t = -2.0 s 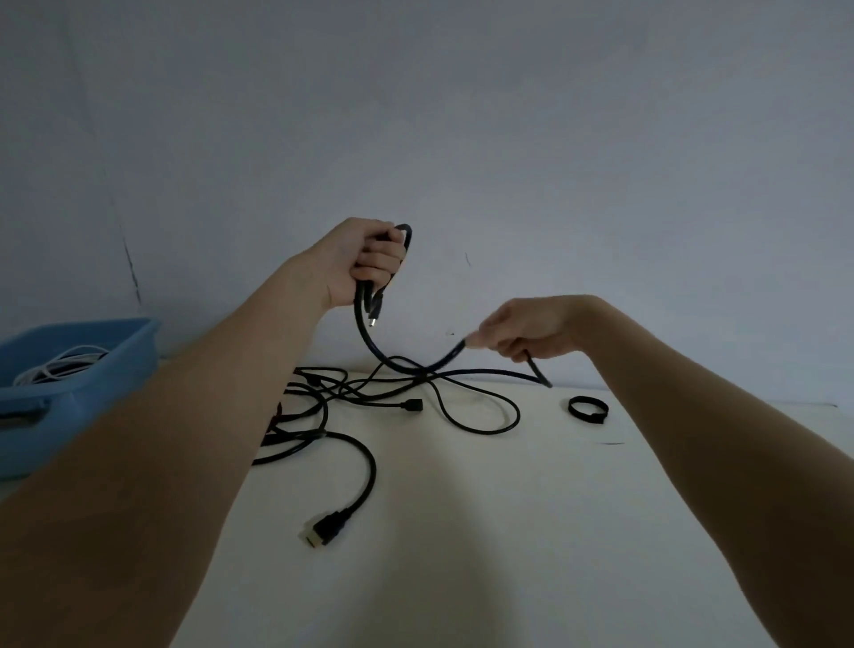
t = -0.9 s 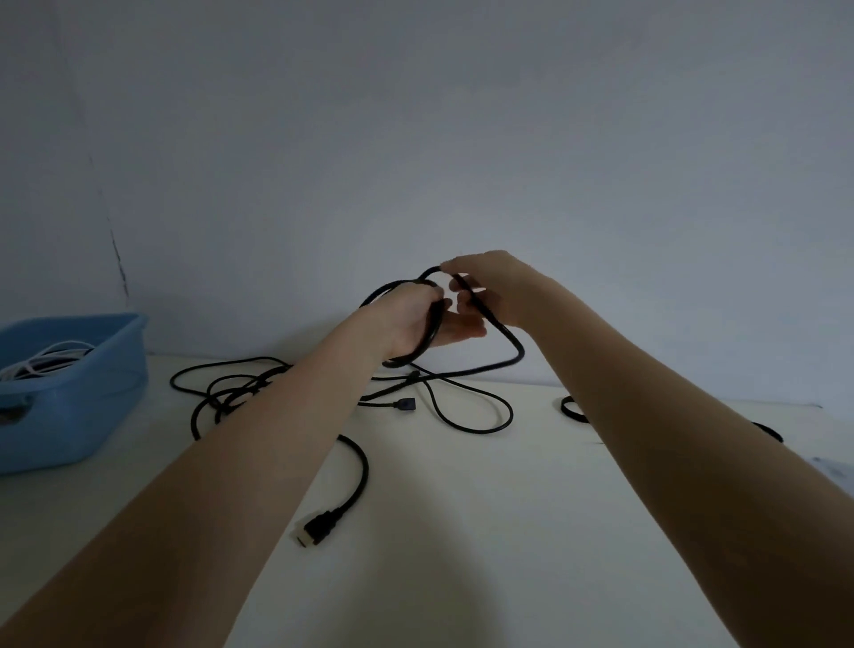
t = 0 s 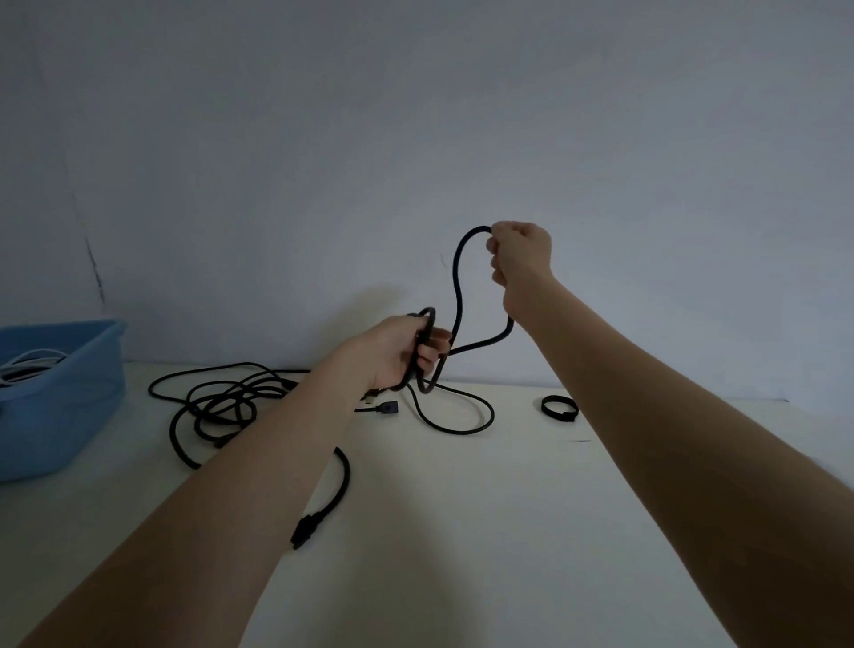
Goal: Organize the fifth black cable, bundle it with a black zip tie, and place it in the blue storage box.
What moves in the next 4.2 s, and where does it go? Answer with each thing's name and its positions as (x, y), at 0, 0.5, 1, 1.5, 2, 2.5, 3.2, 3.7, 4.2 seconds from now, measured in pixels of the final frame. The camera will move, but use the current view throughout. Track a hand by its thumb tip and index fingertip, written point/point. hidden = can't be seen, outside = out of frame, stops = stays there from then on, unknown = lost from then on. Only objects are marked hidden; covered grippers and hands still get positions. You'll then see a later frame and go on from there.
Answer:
thick black HDMI cable: (434, 347) (420, 330) (417, 328) (449, 348) (475, 353) (492, 323) (441, 330) (403, 288) (359, 318)
left hand: (432, 319)/(447, 339) (421, 274)/(441, 287) (403, 270)/(438, 272) (443, 296)/(465, 306) (508, 319)/(502, 370) (518, 319)/(503, 338) (483, 263)/(470, 284) (403, 197)/(403, 226) (396, 219)/(378, 237)
right hand: (500, 238)/(493, 232) (436, 262)/(439, 265) (472, 280)/(473, 287) (436, 313)/(443, 317) (463, 275)/(491, 281) (497, 280)/(498, 279) (478, 252)/(464, 290) (393, 312)/(409, 349) (398, 342)/(446, 356)

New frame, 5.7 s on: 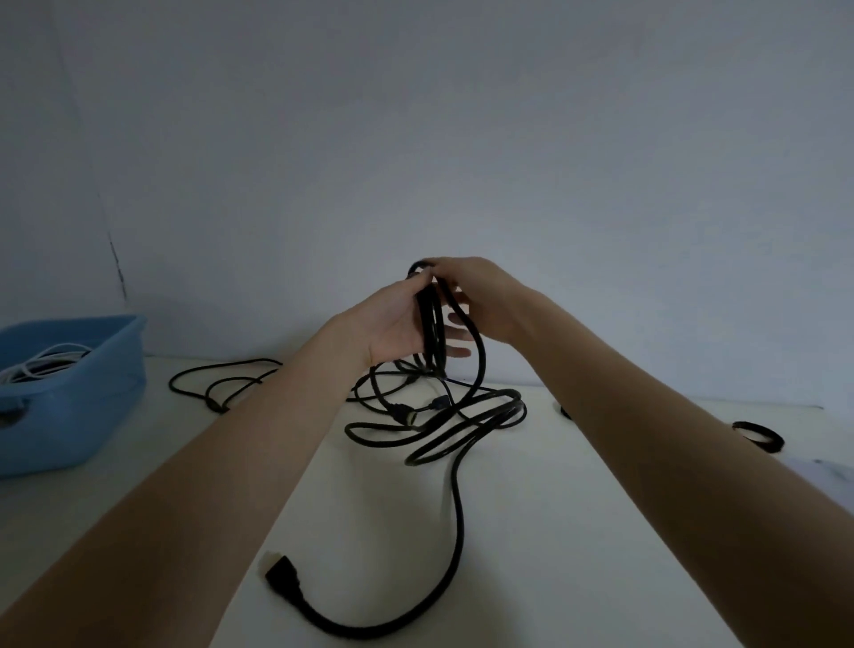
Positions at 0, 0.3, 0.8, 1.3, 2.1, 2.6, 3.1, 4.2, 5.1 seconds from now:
thick black HDMI cable: (434, 334) (442, 326) (447, 279) (460, 262) (394, 295) (430, 309) (454, 319) (401, 236) (425, 272)
left hand: (435, 269)/(471, 292) (437, 251)/(464, 260) (405, 201)/(404, 196) (397, 203)/(418, 194) (403, 214)/(389, 217) (460, 221)/(451, 242) (474, 234)/(471, 273) (378, 128)/(391, 158) (429, 159)/(417, 190)
right hand: (431, 277)/(412, 280) (434, 288)/(425, 250) (420, 310)/(415, 305) (437, 260)/(452, 290) (422, 313)/(434, 286) (437, 280)/(460, 296) (452, 276)/(453, 285) (392, 355)/(412, 379) (401, 351)/(443, 366)

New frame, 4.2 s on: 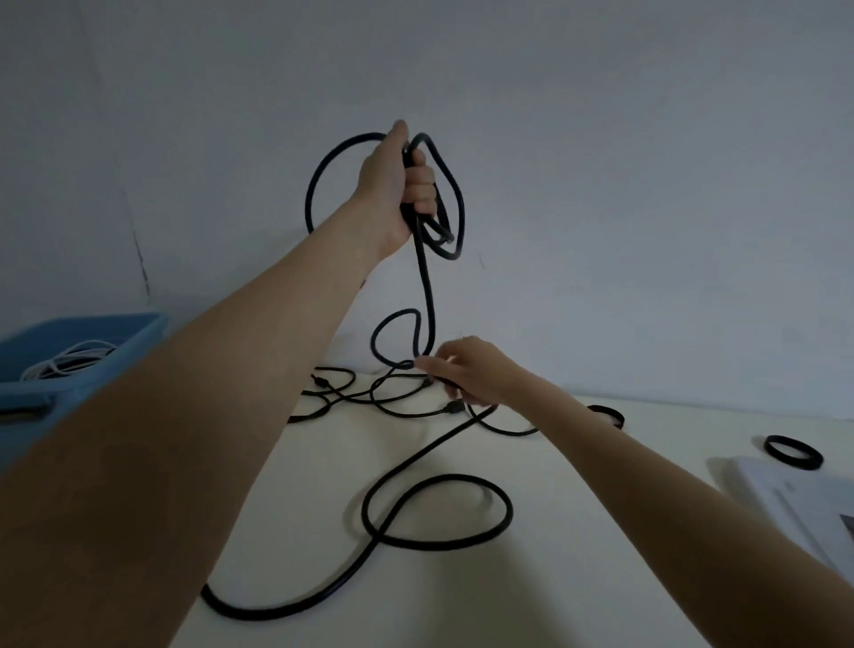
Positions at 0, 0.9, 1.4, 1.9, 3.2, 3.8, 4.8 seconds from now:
thick black HDMI cable: (424, 238) (448, 276) (422, 323) (385, 328) (399, 316) (424, 328) (470, 317)
left hand: (402, 128)/(416, 158) (455, 160)/(443, 192) (474, 239)/(436, 259) (433, 242)/(405, 258) (418, 215)/(396, 246) (433, 236)/(421, 270) (446, 233)/(471, 230)
right hand: (412, 359)/(431, 383) (421, 355)/(464, 371) (488, 321)/(490, 307) (482, 366)/(488, 367) (477, 298)/(512, 308) (494, 248)/(499, 247) (462, 275)/(496, 224)

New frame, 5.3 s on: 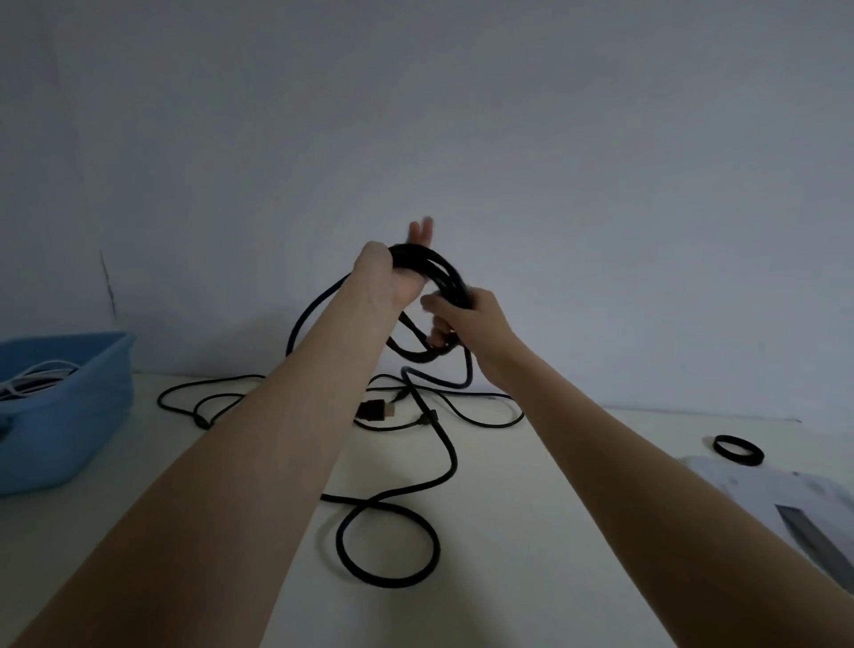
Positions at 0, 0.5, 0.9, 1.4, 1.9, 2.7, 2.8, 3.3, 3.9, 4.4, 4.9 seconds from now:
thick black HDMI cable: (427, 301) (483, 278) (496, 268) (475, 272) (414, 262) (470, 268) (471, 259) (415, 321) (442, 306) (446, 293) (403, 247)
left hand: (389, 244)/(415, 238) (462, 298)/(416, 257) (472, 268)/(470, 271) (448, 272)/(446, 275) (396, 279)/(396, 281) (458, 332)/(467, 331) (435, 316)/(458, 324) (408, 324)/(410, 336) (409, 297)/(409, 317) (423, 271)/(415, 287) (370, 226)/(360, 239)
right hand: (424, 303)/(427, 302) (503, 263)/(524, 275) (516, 253)/(551, 284) (484, 280)/(495, 289) (424, 298)/(419, 295) (489, 243)/(536, 260) (486, 238)/(535, 251) (431, 310)/(443, 310) (459, 340)/(466, 331) (452, 341)/(439, 326) (413, 356)/(441, 325)

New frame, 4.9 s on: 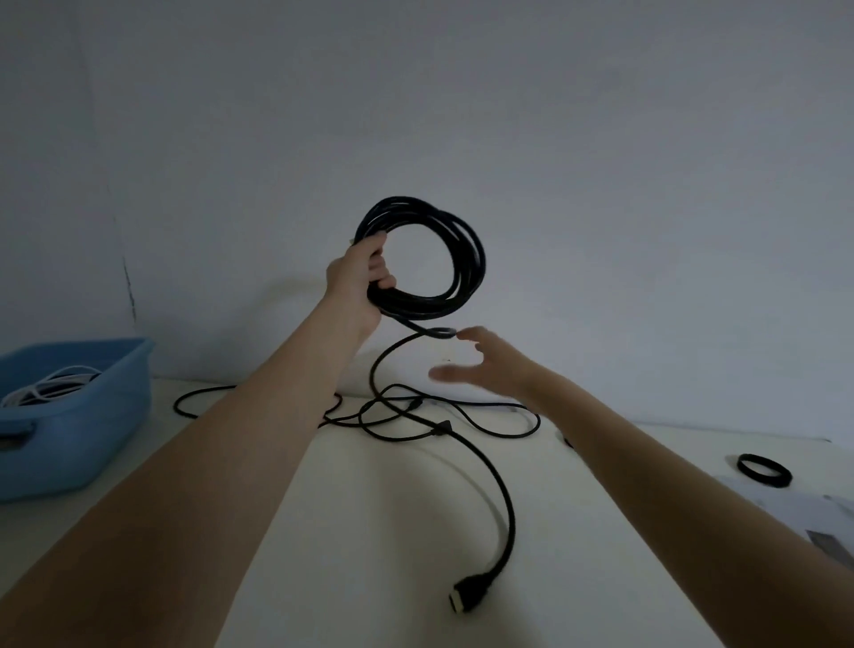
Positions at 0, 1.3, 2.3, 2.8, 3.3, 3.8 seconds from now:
thick black HDMI cable: (420, 259) (382, 383) (463, 375) (485, 401) (512, 343) (534, 325)
left hand: (388, 238)/(378, 251) (389, 350)/(387, 342) (469, 347)/(465, 340) (485, 366)/(483, 360) (490, 356)/(485, 356) (513, 279)/(514, 283)
right hand: (429, 368)/(457, 337) (430, 297)/(408, 292) (475, 324)/(449, 314) (497, 369)/(494, 366) (529, 320)/(535, 325) (545, 341)/(547, 339)

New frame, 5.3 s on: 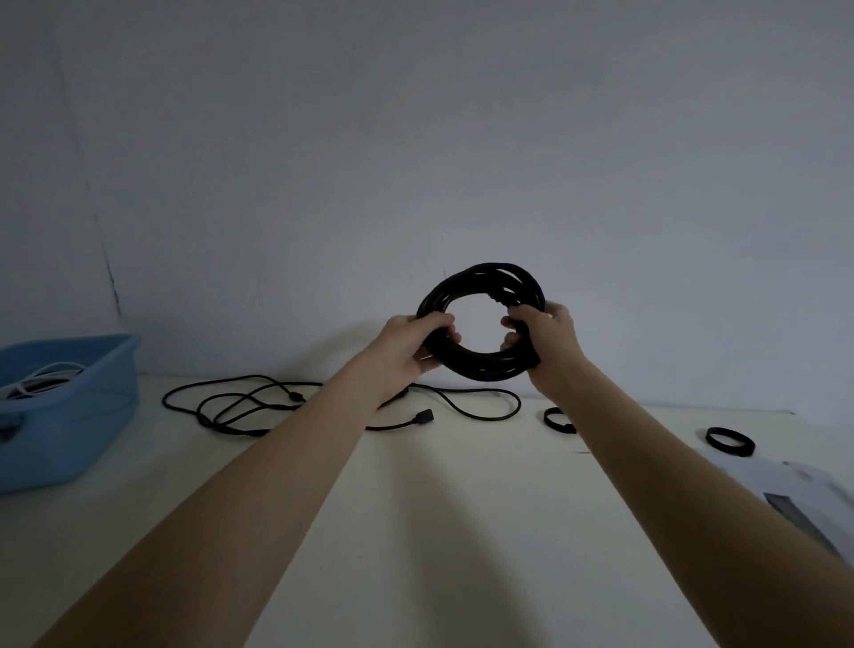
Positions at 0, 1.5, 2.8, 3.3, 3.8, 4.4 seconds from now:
thick black HDMI cable: (482, 322) (597, 461) (549, 418) (507, 394) (491, 375) (524, 384)
black looped cable tie: (730, 441) (730, 441) (632, 430) (591, 405) (547, 378) (539, 380)
left hand: (454, 319)/(454, 322) (602, 428)/(593, 429) (532, 399)/(531, 394) (487, 377)/(486, 374) (479, 361)/(474, 363) (518, 368)/(515, 367)
right hand: (508, 314)/(517, 306) (687, 396)/(688, 405) (630, 423)/(617, 424) (598, 416)/(580, 411) (545, 372)/(543, 378) (517, 367)/(528, 376)

